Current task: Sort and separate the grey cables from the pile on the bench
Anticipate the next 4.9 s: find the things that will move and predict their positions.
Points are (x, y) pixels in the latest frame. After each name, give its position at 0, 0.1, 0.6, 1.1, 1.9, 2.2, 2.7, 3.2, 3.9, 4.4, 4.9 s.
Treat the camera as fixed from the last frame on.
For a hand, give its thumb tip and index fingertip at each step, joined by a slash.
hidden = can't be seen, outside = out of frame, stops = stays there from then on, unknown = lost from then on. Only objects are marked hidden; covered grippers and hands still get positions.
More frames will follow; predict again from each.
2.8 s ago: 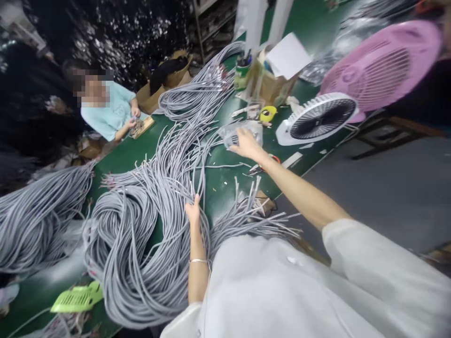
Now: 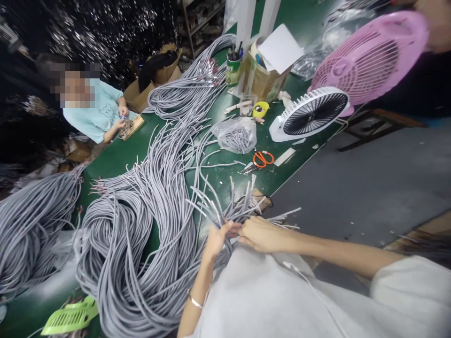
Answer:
small bunch of grey cables: (220, 228) (223, 228) (192, 223) (199, 216) (161, 214) (180, 209) (203, 202) (205, 208) (214, 227) (219, 224) (222, 226)
left hand: (233, 220)/(229, 226) (238, 223)/(233, 230) (211, 216)/(205, 225) unknown
right hand: (242, 237)/(245, 240) (243, 236)/(248, 241) (244, 186)/(253, 193) (189, 182)/(191, 188) (208, 244)/(208, 247) (225, 172)/(222, 172) (234, 158)/(237, 155) (219, 192)/(221, 190) (237, 220)/(242, 220) (248, 184)/(253, 187) (237, 221)/(241, 223)

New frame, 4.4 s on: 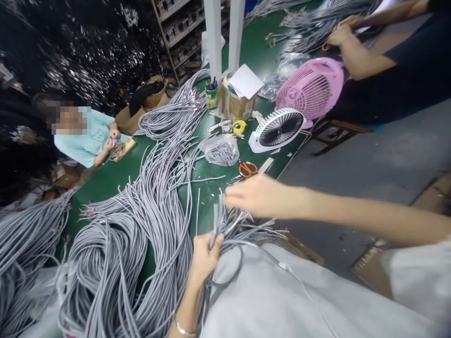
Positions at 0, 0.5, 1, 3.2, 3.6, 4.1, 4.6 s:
small bunch of grey cables: (214, 237) (217, 239) (210, 234) (213, 235) (213, 239) (214, 250) (222, 237)
left hand: (215, 234)/(207, 252) (228, 241)/(223, 250) (220, 227)/(222, 234) (211, 232)/(219, 237) (219, 237)/(218, 254) (206, 248)/(199, 264) (231, 236)/(231, 244)
right hand: (235, 194)/(240, 197) (231, 232)/(234, 234) (226, 218)/(229, 214) (242, 208)/(233, 211) (228, 220)/(231, 221) (264, 199)/(270, 204) (228, 228)/(233, 229)

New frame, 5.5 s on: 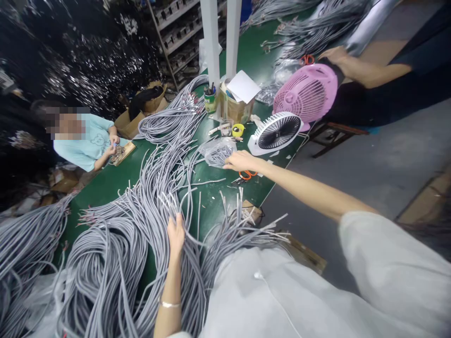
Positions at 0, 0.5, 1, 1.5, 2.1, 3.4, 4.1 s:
small bunch of grey cables: (173, 215) (213, 222) hidden hidden hidden hidden hidden
small bunch of grey cables: hidden (190, 203) (192, 204) (209, 232) (153, 188) (195, 221) (211, 240)
left hand: (177, 211)/(180, 217) (218, 227)/(213, 218) (196, 201)/(193, 202) (217, 241)/(220, 247) (153, 175)/(159, 179) (199, 221)/(201, 228) (215, 245)/(214, 255)
right hand: (224, 165)/(228, 164) (224, 191)/(222, 188) (235, 193)/(233, 194) (193, 192)/(189, 201) (206, 230)/(198, 226) (211, 218)/(217, 218) (221, 253)/(228, 251)

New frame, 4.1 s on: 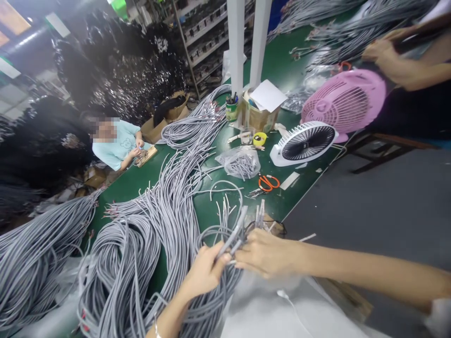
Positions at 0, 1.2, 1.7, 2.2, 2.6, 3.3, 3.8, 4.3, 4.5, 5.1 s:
small bunch of grey cables: (225, 249) (241, 253) (230, 244) (172, 225) (191, 224) hidden hidden hidden hidden hidden
single grey cable: hidden hidden hidden hidden hidden hidden (230, 192) (196, 215) (216, 238) (139, 245)
left hand: (229, 254)/(227, 265) (235, 260)/(234, 265) (229, 245)/(229, 252) (180, 212)/(190, 220) (194, 221)/(190, 218) (238, 276)/(218, 249) (221, 255)/(209, 244) (193, 212)/(199, 209) (213, 237)/(221, 242) (155, 240)/(159, 251)

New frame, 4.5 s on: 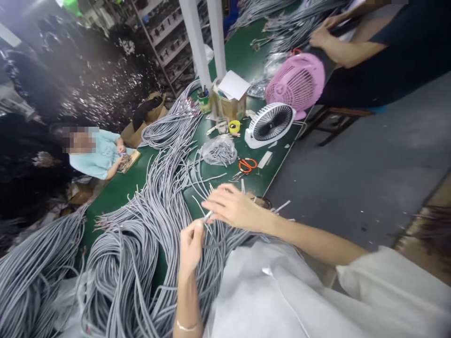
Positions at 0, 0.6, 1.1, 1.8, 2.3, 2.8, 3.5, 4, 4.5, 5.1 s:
single grey cable: (204, 221) (132, 243) (209, 174) (200, 160) hidden hidden hidden hidden hidden hidden
bundle of grey cables with stripped ends: (222, 242) (222, 242) (222, 242) (222, 242) (222, 242) (224, 253) (221, 242) (211, 228) (210, 229) (210, 240)
thick bundle of grey cables: (171, 218) (171, 218) (171, 218) (171, 218) (171, 218) (171, 218) (171, 218) (171, 218) (171, 218) (166, 243)
left hand: (200, 220)/(211, 225) (147, 235)/(153, 247) (211, 169)/(208, 170) (196, 157)/(196, 158) (202, 225)/(202, 225) (225, 236)/(214, 224) (223, 237)/(221, 238) (216, 237)/(214, 230) (201, 212)/(200, 205) (190, 253)/(173, 248)
right hand: (211, 217)/(210, 208) (243, 171)/(247, 178) (226, 168)/(222, 162) (224, 153)/(217, 151) (238, 245)/(239, 247) (239, 246)/(244, 251) (234, 244)/(237, 242) (213, 233)/(220, 229) unknown

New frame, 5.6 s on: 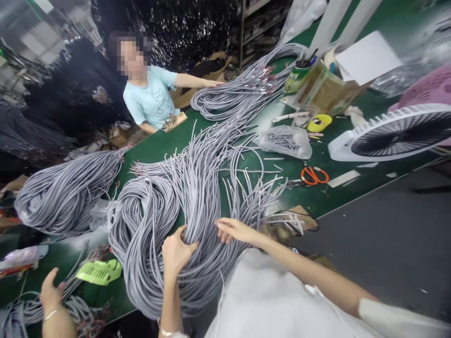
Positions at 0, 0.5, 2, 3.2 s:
thick bundle of grey cables: (199, 216) (200, 201) (195, 169) (202, 195)
left hand: (195, 240)/(187, 226) (185, 226)/(188, 226) (194, 154)/(194, 150) (217, 196)/(207, 193)
right hand: (214, 226)/(214, 228) (180, 208)/(188, 208) (183, 215)/(190, 192) (194, 219)/(194, 195)

